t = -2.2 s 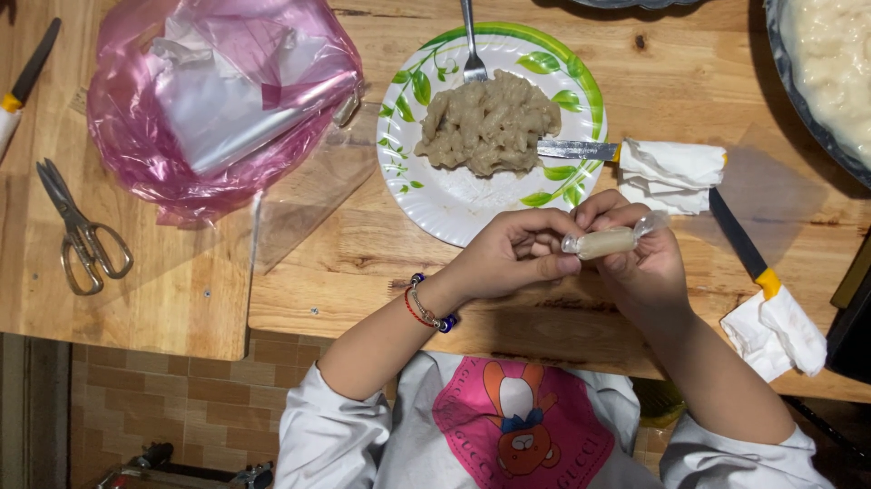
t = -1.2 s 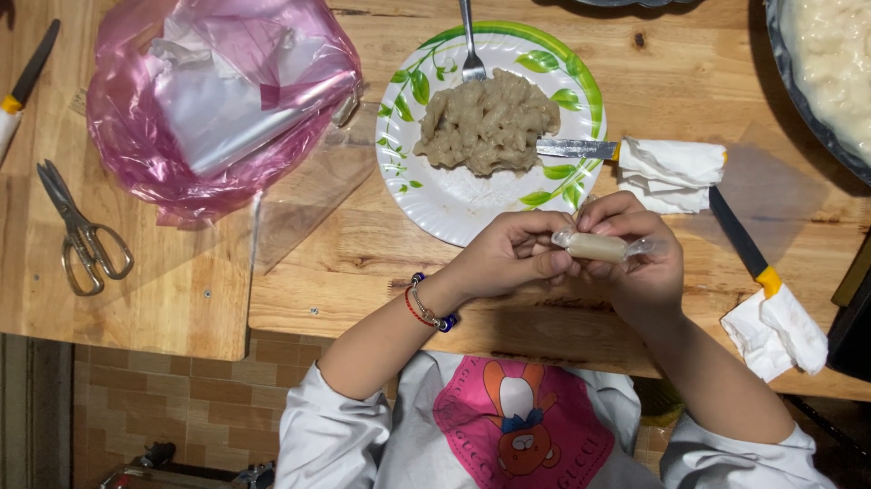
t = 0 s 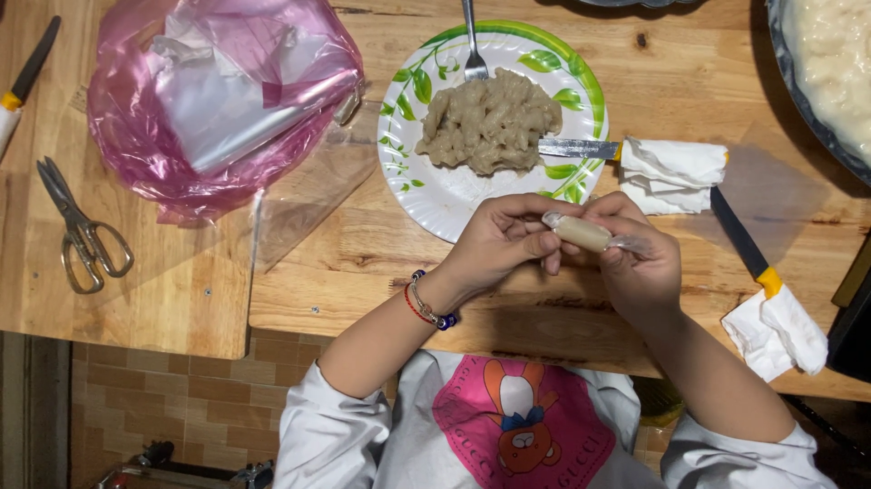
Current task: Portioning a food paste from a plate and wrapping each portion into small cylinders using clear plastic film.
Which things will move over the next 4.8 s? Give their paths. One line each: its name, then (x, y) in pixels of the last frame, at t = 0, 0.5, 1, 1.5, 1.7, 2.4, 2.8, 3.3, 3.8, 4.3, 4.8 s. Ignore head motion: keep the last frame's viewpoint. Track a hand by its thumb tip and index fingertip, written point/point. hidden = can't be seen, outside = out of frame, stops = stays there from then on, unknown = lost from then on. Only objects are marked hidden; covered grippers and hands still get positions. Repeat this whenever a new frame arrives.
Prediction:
paste cylinder wrapped in clear film: (582, 234) (586, 238) (601, 233) (594, 236) (595, 238) (568, 189) (545, 174) (318, 114) (319, 113) (449, 173) (594, 256)
paste cylinder wrapped in clear film: (350, 107) (350, 107) (350, 107) (350, 107) (350, 107) (350, 107) (350, 107) (350, 107) (344, 118) (407, 182) (531, 252)
left hand: (554, 238)/(574, 211) (556, 242)/(572, 219) (565, 242)/(585, 214) (570, 252)/(580, 223) (570, 252)/(581, 225) (551, 213)/(556, 178) (534, 185)/(535, 154) (331, 106)/(316, 99) (351, 109)/(320, 108) (460, 179)/(444, 163) (577, 280)/(572, 252)
right hand: (606, 255)/(582, 222) (608, 254)/(585, 223) (597, 255)/(606, 211) (588, 252)/(598, 224) (589, 252)/(600, 223) (672, 219)/(639, 159) (689, 205)/(638, 175) (713, 191)/(664, 174) (705, 164)/(658, 164) (683, 179)/(646, 176) (596, 262)/(593, 238)

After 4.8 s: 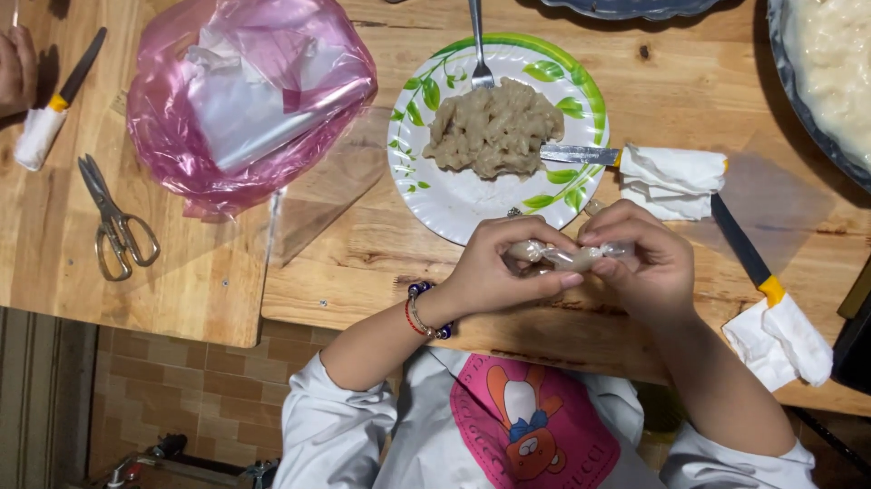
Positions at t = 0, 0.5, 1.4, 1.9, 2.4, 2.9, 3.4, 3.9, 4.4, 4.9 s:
paste cylinder wrapped in clear film: (587, 257) (591, 271) (594, 242) (512, 176) (368, 122) (377, 132) stops
paste cylinder wrapped in clear film: (525, 251) (528, 256) (532, 222) (508, 217) (413, 178) (334, 145) stops
small beige paste portion: (602, 219) (602, 219) (602, 219) (602, 219) (599, 216) (574, 220) (570, 211) (566, 215) (566, 216) (565, 223)
left hand: (570, 279)/(566, 252) (563, 276)/(579, 265) (531, 209)/(559, 217) (520, 196)/(533, 164) (355, 124)/(319, 92) (562, 233)/(561, 210) (551, 222)/(550, 204) (553, 228)/(558, 210) stops
right hand: (588, 262)/(586, 239) (629, 267)/(608, 247) (621, 223)/(602, 217) (634, 182)/(614, 174) (594, 226)/(610, 212) (570, 231)/(582, 209) (589, 226)/(584, 206) (581, 229)/(584, 207) (574, 229)/(577, 209) (580, 239)/(576, 213)

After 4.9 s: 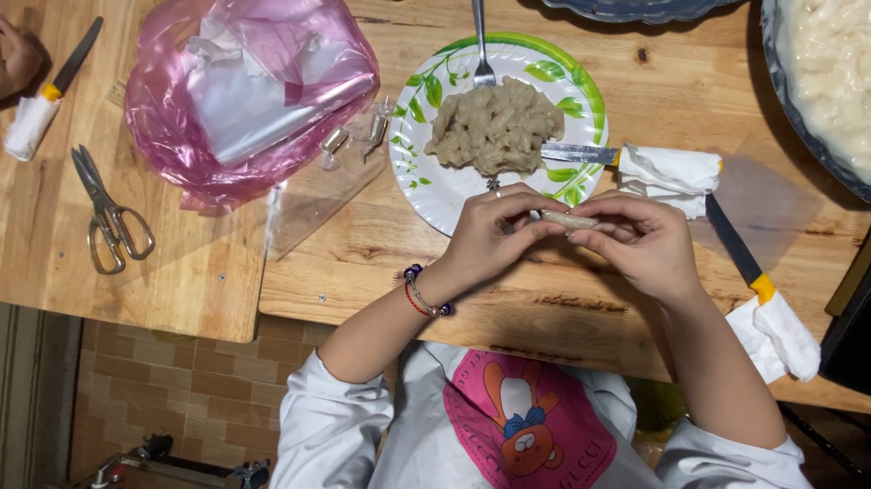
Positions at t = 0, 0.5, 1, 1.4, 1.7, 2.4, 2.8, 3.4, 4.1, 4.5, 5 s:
small beige paste portion: (568, 219) (569, 218) (576, 217) (576, 216) (581, 217) outside (841, 288) outside outside outside (849, 224)
clear plastic film sheet: hidden hidden hidden hidden hidden hidden (784, 215) (784, 216) (799, 221) (765, 235) (741, 299)
shiny knife with tissue-wrapped yellow handle: (626, 158) (626, 158) (626, 158) (626, 158) (626, 158) (626, 158) (638, 141) (645, 144) stops
left hand: (557, 228)/(562, 207) (558, 232)/(566, 200) (556, 229)/(561, 202) (557, 226)/(563, 201) (562, 226)/(569, 201) (765, 196)/(765, 195) (772, 152)/(777, 154) (776, 172)/(804, 153) (789, 226)/(759, 213) (764, 244)/(728, 235) (786, 283)/(743, 270)
right hand: (583, 234)/(579, 209) (575, 232)/(580, 218) (585, 228)/(587, 204) (584, 228)/(583, 206) (589, 226)/(588, 205) outside (842, 292)/(851, 289) outside outside outside (848, 232)/(858, 237)

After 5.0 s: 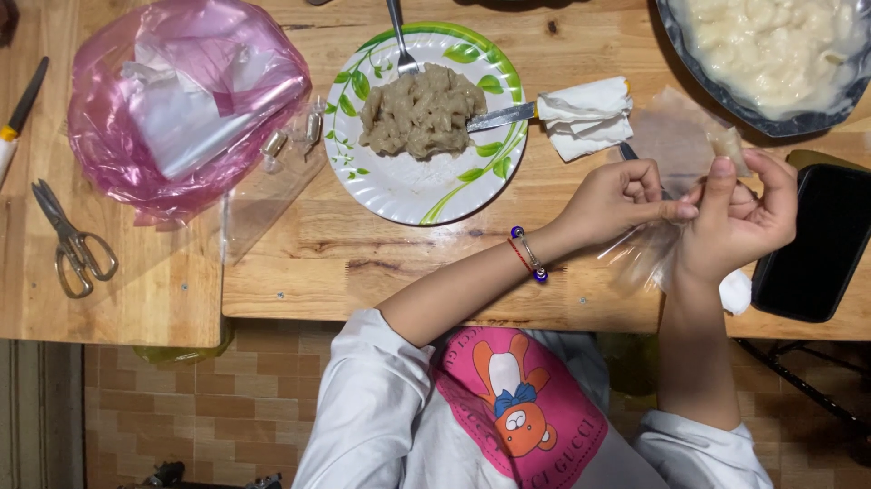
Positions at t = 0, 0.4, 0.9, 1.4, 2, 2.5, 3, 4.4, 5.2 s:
small beige paste portion: (727, 149) (716, 147) hidden hidden (676, 97) (648, 78) (756, 88) (495, 195) (513, 153)
clear plastic film sheet: (653, 238) (654, 229) (763, 212) (788, 264) (687, 163) (657, 141) (715, 155) (466, 188) (493, 167)
dark-bladed knife with tissue-wrapped yellow handle: (688, 230) (688, 230) (688, 230) (688, 230) (679, 236) (678, 241) (691, 233) (645, 206) (645, 206)
left hand: (681, 214)/(645, 209) (684, 192)/(655, 194) (613, 209)/(590, 191) (673, 253)/(673, 226) (707, 272)/(717, 267) (707, 287)/(715, 277) (701, 283)/(722, 265) (446, 137)/(447, 154) (464, 148)/(498, 122)
right hand: (727, 157)/(737, 161) (718, 157)/(729, 156) (863, 151)/(839, 173) outside/(847, 232) (683, 104)/(691, 94) (647, 88)/(656, 84) (745, 85)/(750, 78) (507, 200)/(504, 187) (517, 163)/(523, 145)

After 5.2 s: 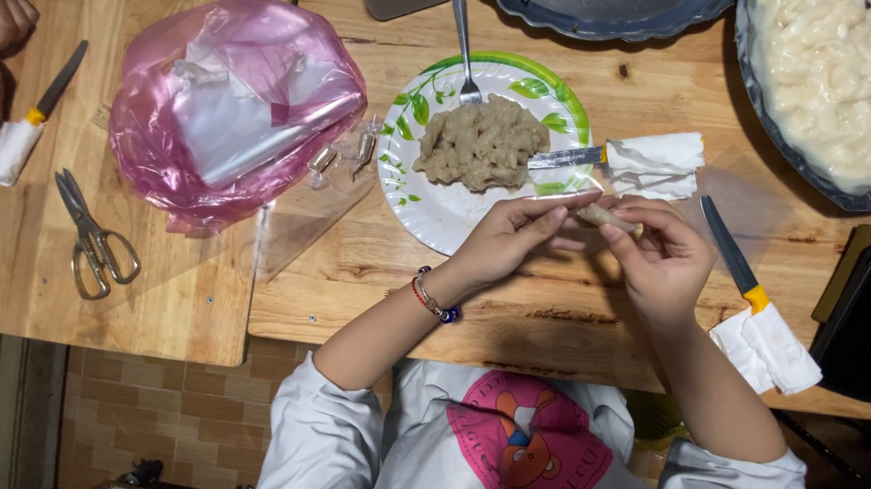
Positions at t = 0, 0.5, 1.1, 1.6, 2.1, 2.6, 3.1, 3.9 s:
small beige paste portion: (606, 219) (597, 223) (590, 230) (588, 238) (586, 237) (577, 236) (578, 238) (594, 240)
left hand: (566, 215)/(598, 188) (551, 195)/(586, 178) (575, 242)/(592, 212) (573, 247)/(589, 221) (575, 243)/(590, 221) (571, 233)/(585, 214) (571, 228)/(586, 219) (572, 228)/(599, 211)
right hand: (609, 229)/(618, 212) (603, 234)/(610, 219) (591, 240)/(599, 220) (592, 254)/(614, 236) (574, 261)/(625, 246) (595, 249)/(593, 238) (590, 249)/(599, 235) (603, 251)/(604, 239)

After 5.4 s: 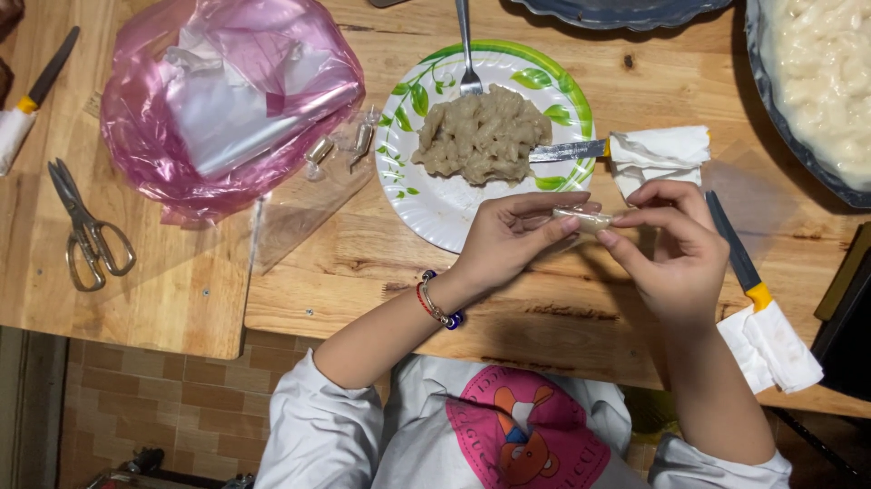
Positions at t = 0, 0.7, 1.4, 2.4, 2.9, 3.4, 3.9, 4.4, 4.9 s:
small beige paste portion: (584, 217) (582, 223) (586, 225) (573, 221) (570, 222) (571, 227) (574, 233) (576, 234) (579, 239)
clear plastic film sheet: (582, 220) (582, 225) (584, 225) (573, 221) (570, 222) (571, 227) (574, 233) (576, 234) (579, 239)
left hand: (570, 222)/(585, 196) (573, 231)/(588, 205) (577, 234)/(588, 207) (570, 228)/(577, 200) (570, 228)/(578, 199) (569, 231)/(578, 203) (573, 238)/(584, 210) (573, 239)/(586, 214) (574, 242)/(585, 217)
right hand: (603, 239)/(617, 221) (606, 236)/(607, 222) (592, 241)/(601, 222) (588, 241)/(615, 212) (577, 249)/(597, 213) (584, 248)/(607, 220) (570, 269)/(598, 224) (578, 260)/(602, 234) (574, 276)/(615, 235)

